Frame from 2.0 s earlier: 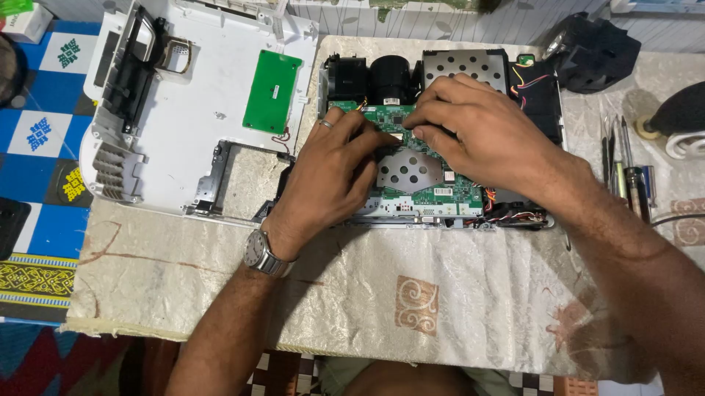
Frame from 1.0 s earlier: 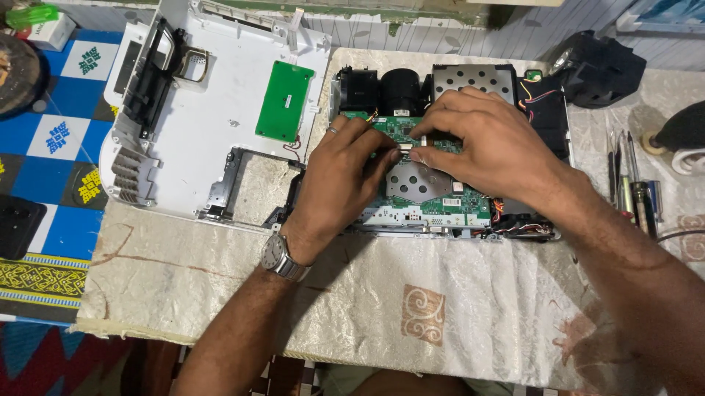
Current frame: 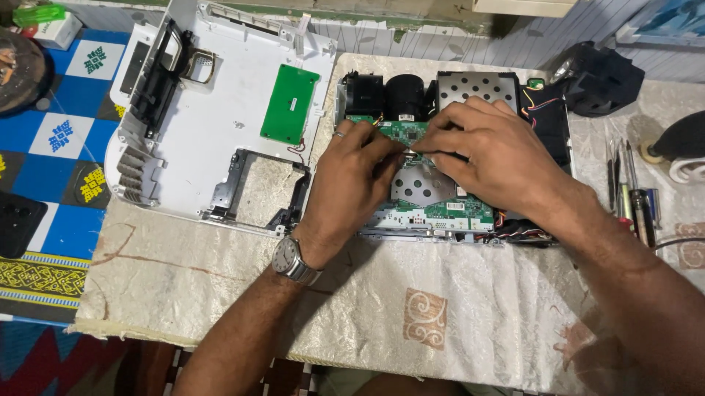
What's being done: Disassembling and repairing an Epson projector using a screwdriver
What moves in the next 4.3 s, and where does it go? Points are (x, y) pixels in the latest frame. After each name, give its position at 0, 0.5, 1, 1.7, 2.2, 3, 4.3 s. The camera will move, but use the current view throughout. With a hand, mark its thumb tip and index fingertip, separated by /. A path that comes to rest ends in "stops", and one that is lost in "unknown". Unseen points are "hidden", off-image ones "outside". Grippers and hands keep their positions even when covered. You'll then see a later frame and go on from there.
white Epson projector top cover: (221, 119) (221, 119) (221, 119) (221, 119) (221, 119) (237, 111) (257, 23)
left hand: (397, 156)/(401, 148) (400, 160)/(406, 145) (314, 111)/(317, 99) (356, 129)/(350, 106) (258, 94)/(239, 70) (139, 102)/(135, 105) outside
right hand: (429, 157)/(416, 148) (435, 163)/(414, 147) (516, 108)/(507, 102) (529, 105)/(518, 99) (544, 101)/(536, 95) (560, 97)/(550, 93) (517, 202)/(506, 117)

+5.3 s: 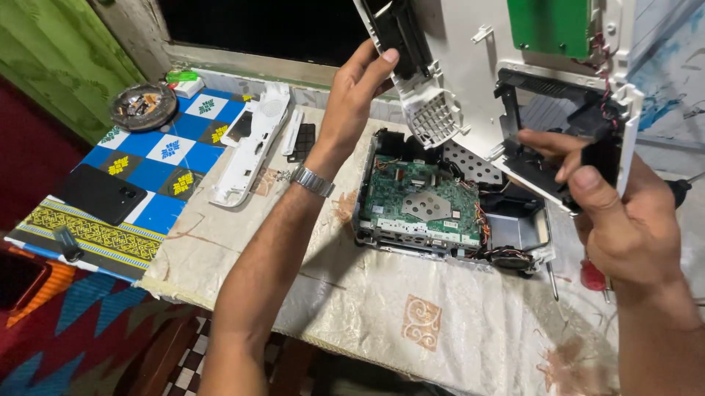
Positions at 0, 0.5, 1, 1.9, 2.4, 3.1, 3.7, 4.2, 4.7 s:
white Epson projector top cover: (512, 61) (454, 95) (498, 133) (479, 149) (474, 153) stops
left hand: (393, 56)/(404, 33) (315, 125)/(326, 116) (365, 194)/(366, 176) (366, 206)/(371, 177) (345, 184)/(351, 178) (358, 150)/(362, 158) (359, 147)/(360, 156) (366, 141)/(360, 161) (371, 142)/(361, 160)
right hand: (576, 169)/(562, 177) (604, 215)/(610, 203) (612, 243)/(611, 224) (594, 248)/(572, 231) (572, 239)/(565, 229) (570, 224)/(560, 216) (566, 212)/(568, 206) (585, 203)/(586, 192) (600, 208)/(595, 195)

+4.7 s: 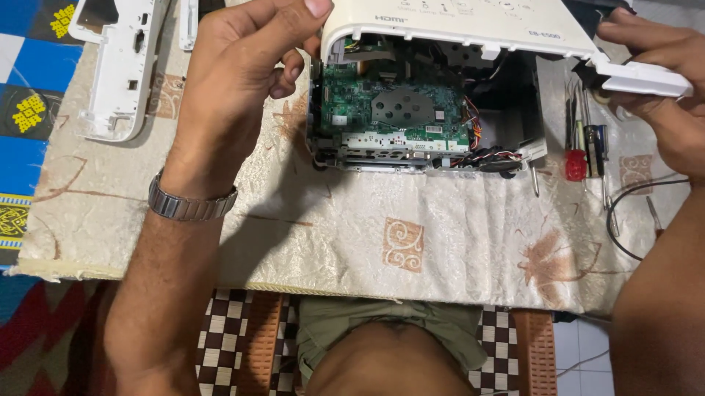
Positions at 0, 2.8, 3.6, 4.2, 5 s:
white Epson projector top cover: (468, 18) (451, 20) (448, 27) (446, 27) (454, 26)
left hand: (324, 4)/(311, 43) (315, 51)/(334, 40) (306, 93)/(303, 67) (330, 97)/(320, 82) (306, 45)/(308, 87)
right hand: (627, 88)/(620, 70) (562, 101)/(572, 92) (558, 87)/(553, 73) (549, 95)/(549, 75) (559, 93)/(556, 66)

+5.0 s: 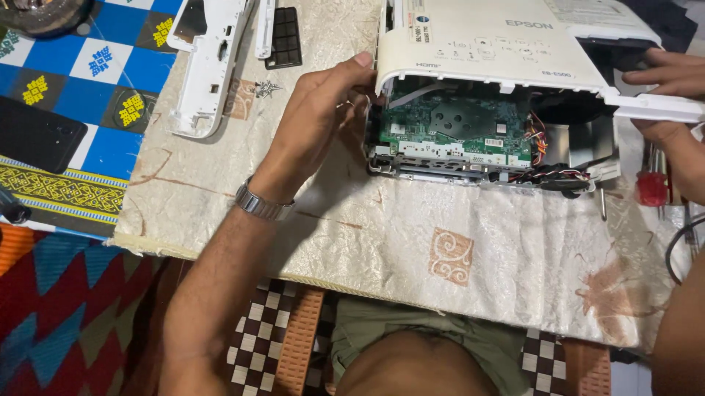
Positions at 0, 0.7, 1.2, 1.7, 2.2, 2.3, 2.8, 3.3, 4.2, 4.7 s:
white Epson projector top cover: (518, 42) (512, 49) (503, 59) (499, 60) (500, 61) (501, 59) (506, 52) (506, 54) (511, 49) (514, 48)
left hand: (370, 64)/(368, 103) (386, 55)/(378, 92) (386, 65)/(382, 103) (380, 71)/(376, 117) (380, 76)/(384, 113) (377, 86)/(384, 105) (386, 114)/(380, 99) (383, 107)/(375, 101) (377, 94)/(381, 99) (382, 100)/(385, 103)
right hand: (634, 113)/(631, 82) (494, 187)/(498, 179) (419, 112)/(433, 116) (443, 111)/(447, 126) (433, 101)/(451, 129) (427, 101)/(448, 126) (407, 111)/(424, 104) (410, 112)/(423, 102) (409, 108)/(419, 107) (427, 116)/(415, 101)

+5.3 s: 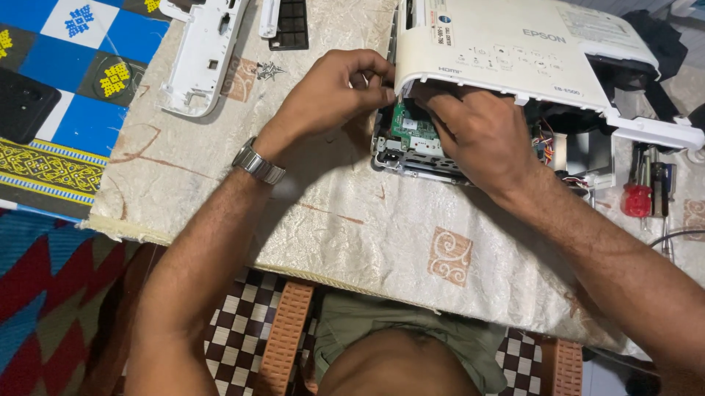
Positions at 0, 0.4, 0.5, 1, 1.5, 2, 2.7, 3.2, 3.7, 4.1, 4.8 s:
right hand: (437, 110)/(438, 110) (432, 112)/(436, 109) (431, 112)/(436, 110) (431, 115)/(432, 108) (431, 115)/(433, 112) (429, 114)/(430, 109) (430, 115)/(432, 111) (429, 117)/(429, 108) (427, 113)/(430, 109) (427, 112)/(430, 111) (439, 119)/(420, 99)

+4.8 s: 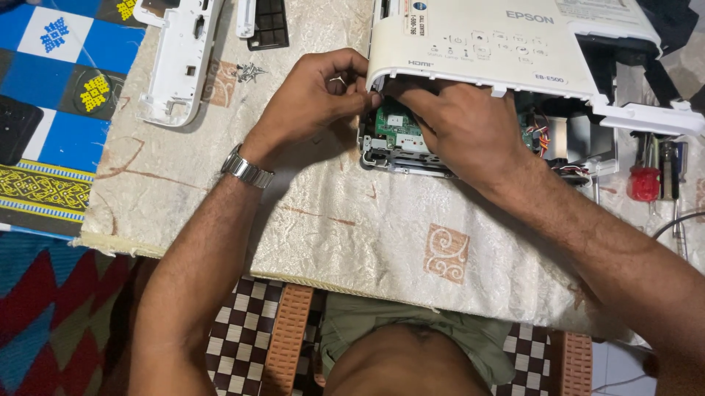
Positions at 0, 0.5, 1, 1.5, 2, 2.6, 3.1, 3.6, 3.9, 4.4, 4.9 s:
left hand: (381, 103)/(376, 87) (382, 99)/(378, 87) (384, 87)/(374, 81) (380, 91)/(373, 75) (371, 92)/(369, 74) (372, 84)/(369, 76) (375, 91)/(368, 78) (372, 91)/(367, 81) (365, 91)/(366, 78) (376, 41)/(366, 58) (399, 32)/(390, 58)
right hand: (427, 112)/(405, 92) (419, 119)/(392, 89) (416, 122)/(388, 86) (412, 117)/(405, 98) (410, 113)/(414, 95) (408, 115)/(411, 96) (408, 113)/(418, 103) (406, 115)/(415, 104) (406, 114)/(414, 102) (393, 122)/(396, 111) (406, 182)/(395, 165)

